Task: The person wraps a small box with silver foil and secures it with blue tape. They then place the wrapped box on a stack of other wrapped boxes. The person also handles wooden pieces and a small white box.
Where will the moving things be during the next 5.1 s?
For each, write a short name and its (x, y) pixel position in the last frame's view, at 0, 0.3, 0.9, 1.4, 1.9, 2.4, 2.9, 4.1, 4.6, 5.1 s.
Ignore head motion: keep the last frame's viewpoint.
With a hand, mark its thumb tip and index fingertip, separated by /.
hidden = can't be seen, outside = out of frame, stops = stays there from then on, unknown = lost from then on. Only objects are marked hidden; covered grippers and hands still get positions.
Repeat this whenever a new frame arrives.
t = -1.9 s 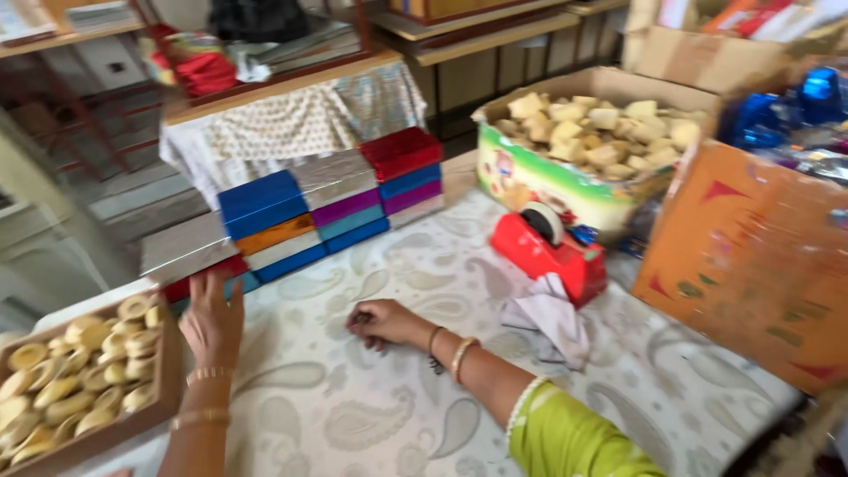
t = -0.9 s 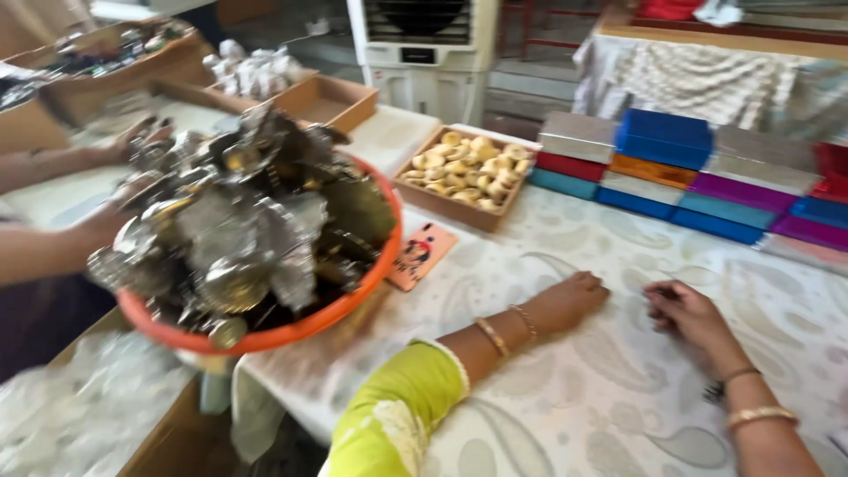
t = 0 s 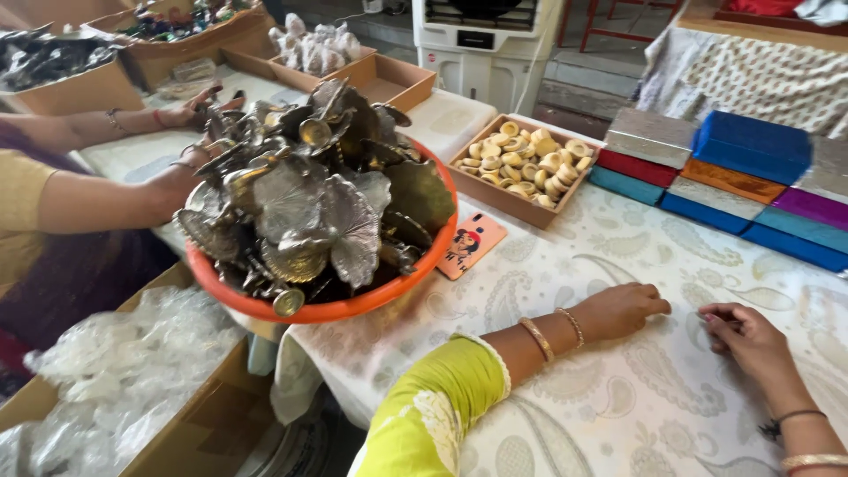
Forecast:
wooden spinning top: hidden hidden hidden hidden hidden outside (721, 336) (686, 314) (678, 314) (664, 325)
wooden spinning top: hidden hidden hidden hidden hidden outside (762, 303) hidden hidden (704, 348)
left hand: (642, 324)/(669, 313) (630, 292)/(655, 286) (565, 219)/(568, 205) (590, 285)/(597, 280) (592, 281)/(597, 277) (603, 276)/(607, 273) (603, 277)/(607, 275) (532, 194)/(521, 192) (540, 180)/(524, 185) (549, 181)/(545, 181)
right hand: (708, 316)/(702, 312) (702, 318)/(698, 314) (739, 348)/(753, 331) outside outside outside (775, 292)/(780, 291) (663, 327)/(700, 304) (676, 310)/(707, 320) (706, 308)/(706, 313)

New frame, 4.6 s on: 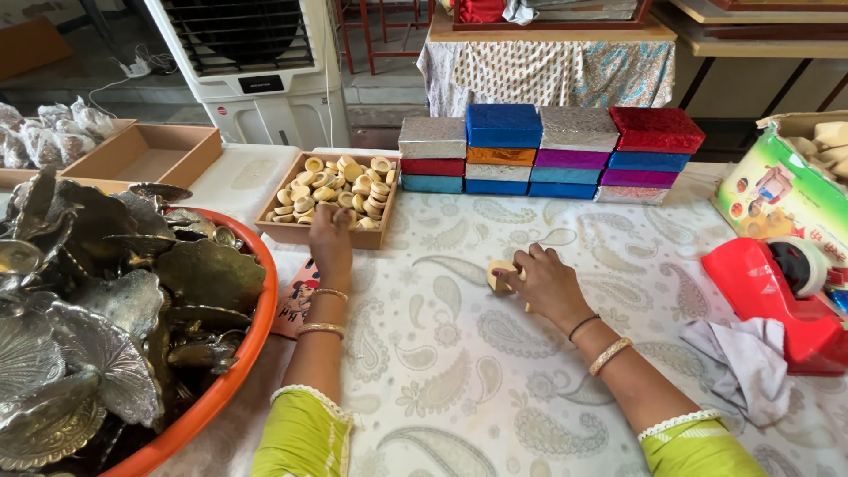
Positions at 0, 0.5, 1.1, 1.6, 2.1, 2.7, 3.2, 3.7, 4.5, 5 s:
wooden spinning top: hidden (532, 291) (532, 291) (532, 291) (532, 291) (532, 291) (532, 291) (532, 291) (537, 288) (538, 273)
round wooden disc: hidden hidden hidden hidden hidden hidden hidden hidden (468, 260) (474, 276)
round wooden disc: hidden hidden hidden hidden hidden hidden hidden hidden (477, 275) (464, 302)
left hand: (351, 208)/(340, 217) (357, 207)/(354, 208) (371, 221)/(358, 217) (380, 225)/(375, 217) (383, 223)/(378, 215) (373, 215)/(365, 213) (381, 223)/(371, 225) (387, 220)/(375, 223) (475, 260)/(477, 264) (471, 284)/(458, 298)
right hand: (495, 275)/(520, 271) (518, 261)/(520, 264) (521, 262)/(521, 266) (522, 265)/(525, 268) (522, 265)/(525, 268) (523, 264)/(525, 267) (523, 264)/(526, 267) (522, 264)/(524, 267) (525, 276)/(519, 267) (521, 284)/(521, 257)

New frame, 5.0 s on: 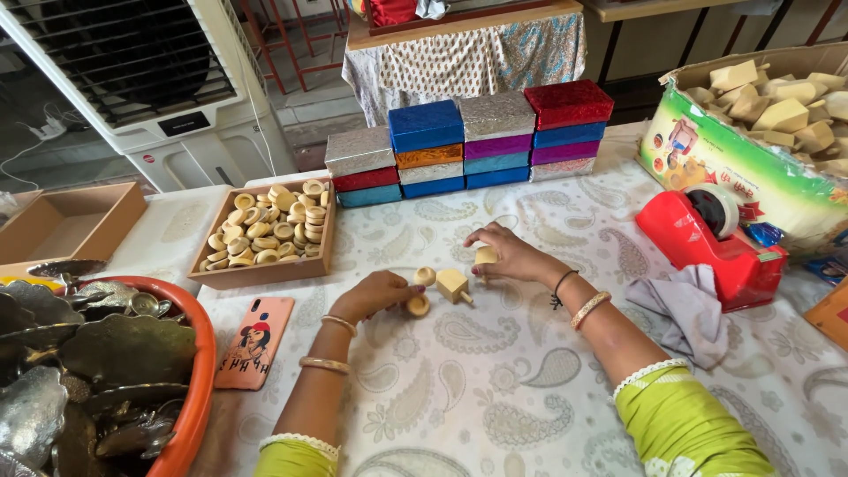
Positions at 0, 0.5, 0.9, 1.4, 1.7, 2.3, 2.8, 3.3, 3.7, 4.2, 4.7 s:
wooden spinning top: (452, 284) (451, 282) (450, 278) (462, 273) (461, 266) stops
round wooden disc: (417, 305) (417, 308) (416, 310) (434, 286) stops
left hand: (421, 285)/(413, 302) (452, 297)/(440, 274) (434, 279)/(434, 263) (442, 295)/(426, 275) (401, 270)/(384, 271) (312, 298)/(308, 292) (264, 295)/(266, 294) (276, 294)/(273, 284) (268, 294)/(270, 292) (526, 362)/(535, 316) (545, 386)/(558, 339)
right hand: (469, 275)/(466, 248) (489, 273)/(474, 246) (461, 276)/(462, 248) (466, 295)/(448, 262) (470, 289)/(451, 252) (478, 246)/(471, 242) (487, 239)/(473, 248) (478, 243)/(468, 246) (489, 237)/(490, 234) (685, 138)/(737, 102) (725, 165)/(776, 134)

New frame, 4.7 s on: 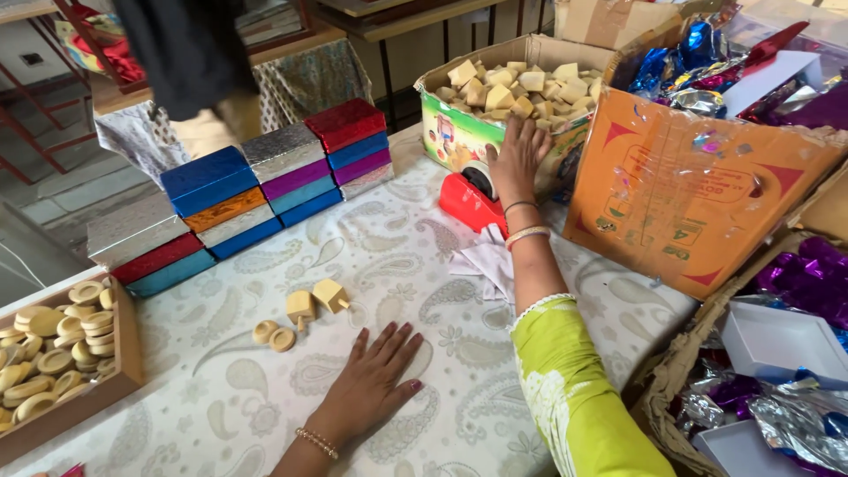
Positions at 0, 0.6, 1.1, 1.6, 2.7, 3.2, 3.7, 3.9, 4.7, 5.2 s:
small white box base: hidden hidden hidden hidden hidden outside (780, 315) (508, 278) (346, 325) (376, 335)
floral printed box lid: hidden hidden hidden hidden hidden outside outside (486, 362) (311, 305) (429, 277)
left hand: (420, 384)/(418, 336) (406, 368)/(384, 317) (405, 370)/(385, 321) (401, 366)/(382, 318) (402, 367)/(386, 319) (397, 362)/(382, 314) (400, 360)/(399, 332) (394, 353)/(390, 314) (309, 324)/(300, 299) (334, 328)/(336, 309)
right hand: (490, 147)/(510, 116) (489, 79)/(521, 45) (535, 160)/(566, 122) outside outside outside outside (558, 204)/(559, 178) (363, 307)/(351, 260) (478, 257)/(494, 244)

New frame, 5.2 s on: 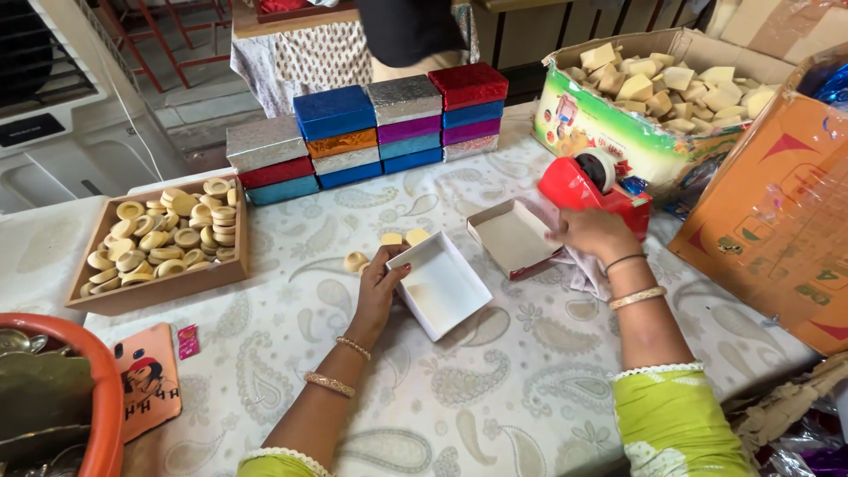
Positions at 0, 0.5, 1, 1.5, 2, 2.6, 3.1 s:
white cloth: (583, 272) (599, 271) (531, 263) (512, 274) (456, 238) (447, 325) (606, 171)
small white box base: (440, 284) (454, 298) (451, 297) (447, 291) (450, 300) stops
floral printed box lid: (514, 237) (530, 282) (530, 282) (511, 245) (508, 234) stops
left hand: (406, 268)/(410, 252) (419, 278)/(417, 266) (411, 266)/(410, 261) (413, 272)/(408, 258) (414, 273)/(420, 261) (417, 268)/(418, 266) (421, 281)/(421, 263)
right hand: (549, 239)/(567, 231) (564, 235)/(564, 235) (532, 247)/(520, 231) (500, 295)/(501, 267) (455, 258)/(460, 244) (435, 321)/(457, 321) (534, 205)/(548, 194)

